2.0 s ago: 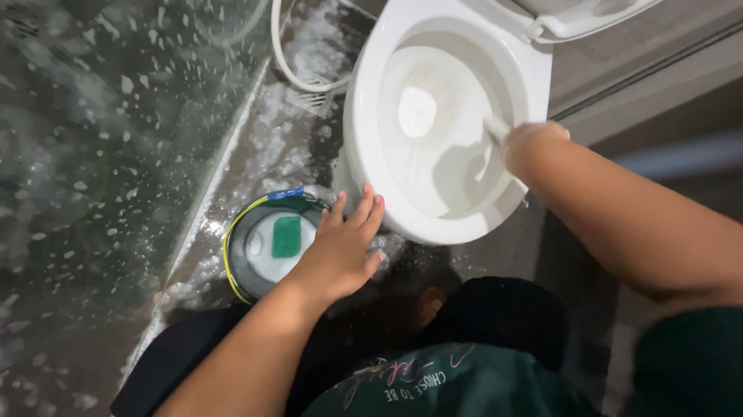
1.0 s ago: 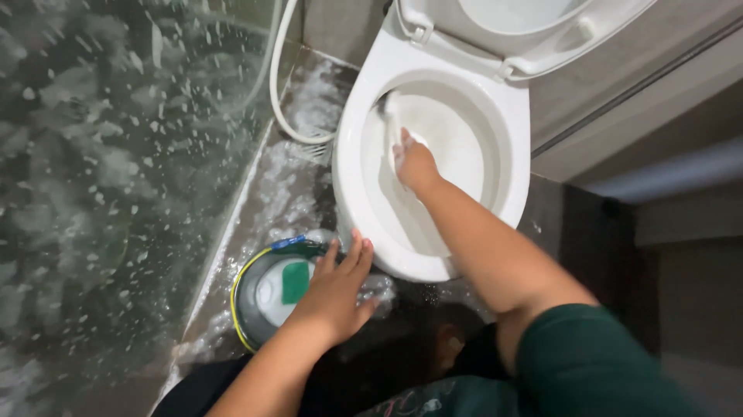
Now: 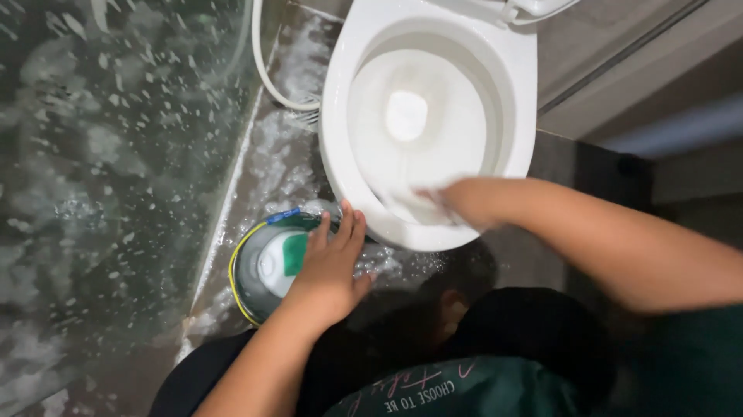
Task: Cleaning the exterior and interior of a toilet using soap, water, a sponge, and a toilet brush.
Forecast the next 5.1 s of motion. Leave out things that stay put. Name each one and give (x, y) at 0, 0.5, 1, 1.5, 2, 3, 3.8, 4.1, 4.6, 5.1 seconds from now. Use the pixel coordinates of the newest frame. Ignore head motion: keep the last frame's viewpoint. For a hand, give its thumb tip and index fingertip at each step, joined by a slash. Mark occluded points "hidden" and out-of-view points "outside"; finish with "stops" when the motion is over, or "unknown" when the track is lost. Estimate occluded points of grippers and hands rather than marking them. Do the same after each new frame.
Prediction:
white toilet brush: (412, 199) (386, 109) (388, 137) (443, 203) (417, 187) (480, 109) (403, 188) (371, 132) (390, 134) (467, 97)
left hand: (372, 281)/(358, 215) (371, 276)/(361, 213) (371, 280)/(363, 212) (368, 277)/(359, 211) (360, 274)/(354, 207) (363, 276)/(357, 213) (362, 272)/(355, 211) stops
right hand: (447, 209)/(415, 184) (403, 134)/(400, 105) (427, 159)/(402, 136) (484, 220)/(462, 202) (472, 198)/(427, 174) (519, 139)/(474, 98) (417, 192)/(400, 177) (401, 153)/(379, 121) (416, 157)/(403, 134) (483, 131)/(484, 120)

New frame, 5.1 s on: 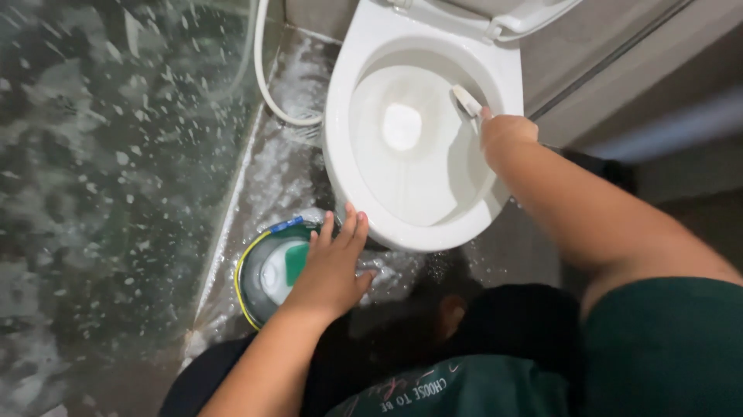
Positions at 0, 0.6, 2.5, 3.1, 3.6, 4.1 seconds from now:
white toilet brush: (471, 105) (412, 104) (423, 142) (423, 161) (460, 180) (359, 207)
white toilet lid and seat: (505, 12) (505, 12) hidden outside (420, 103) (420, 103)
right hand: (488, 138)/(489, 127) (425, 120)/(428, 115) (461, 181)/(432, 142) (457, 166)/(447, 156) (455, 196)/(436, 199) (382, 252)/(383, 233)

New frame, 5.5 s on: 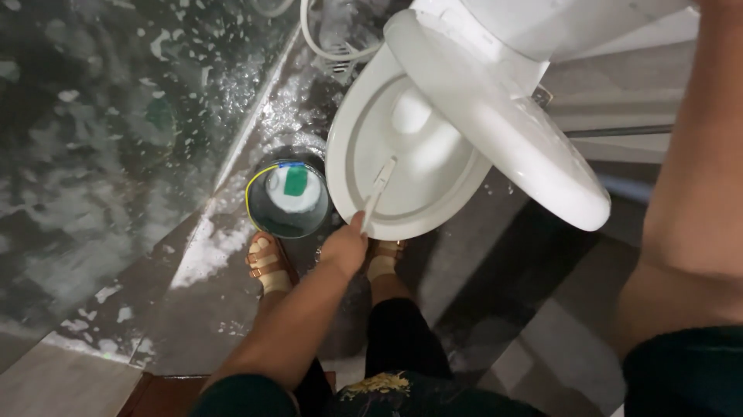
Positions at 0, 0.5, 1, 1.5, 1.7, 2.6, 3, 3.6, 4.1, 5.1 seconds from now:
white toilet brush: (376, 195) (381, 192) (390, 200) (406, 164) (434, 154) (414, 182) (458, 228) (555, 131) stops
white toilet lid and seat: (499, 122) (499, 122) (499, 122) (499, 122) (499, 122) (499, 122) (499, 122) (499, 122) (499, 122) (524, 52)
left hand: (364, 235)/(360, 213) (377, 227)/(372, 212) (391, 264)/(383, 236) (268, 349)/(255, 328) (271, 350)/(261, 328) (277, 320)/(270, 299) (308, 303)/(304, 281) (322, 286)/(319, 267) (321, 301)/(323, 275) (312, 368)/(305, 350)

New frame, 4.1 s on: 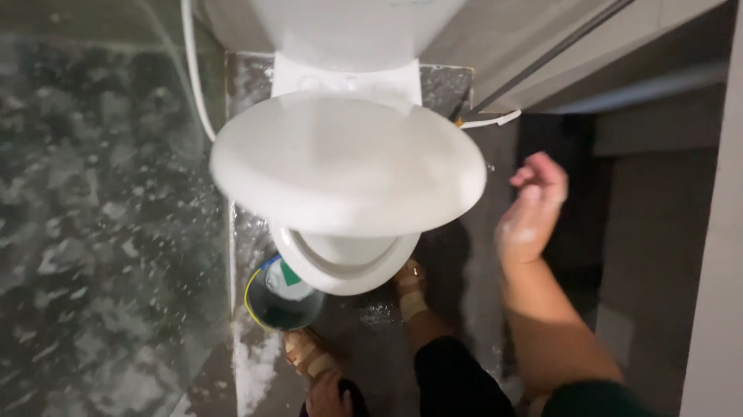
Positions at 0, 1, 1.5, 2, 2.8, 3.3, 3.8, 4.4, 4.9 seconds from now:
white toilet lid and seat: (348, 164) (323, 169) (294, 147) (294, 147) hidden hidden hidden hidden hidden
gray bucket with yellow handle: (283, 295) (283, 295) (283, 295) (311, 316) (235, 330) (211, 346) (195, 358) outside outside
green sponge: (290, 273) (290, 273) (290, 273) (290, 273) (282, 266) (268, 237) (278, 222) (256, 330) (247, 236)
left hand: (348, 393)/(338, 369) outside (302, 391)/(279, 397) (287, 334)/(273, 336) (246, 319)/(243, 324) (232, 322)/(228, 330) (226, 343)/(223, 348) (237, 344)/(218, 343) (267, 246)/(251, 241)
right hand: (526, 194)/(535, 163) (365, 259)/(358, 246) (310, 380)/(291, 370) (334, 331)/(328, 321) (285, 280)/(268, 270) (304, 249)/(299, 239) (285, 239)/(279, 229) (275, 336)/(259, 328) (340, 326)/(317, 298)

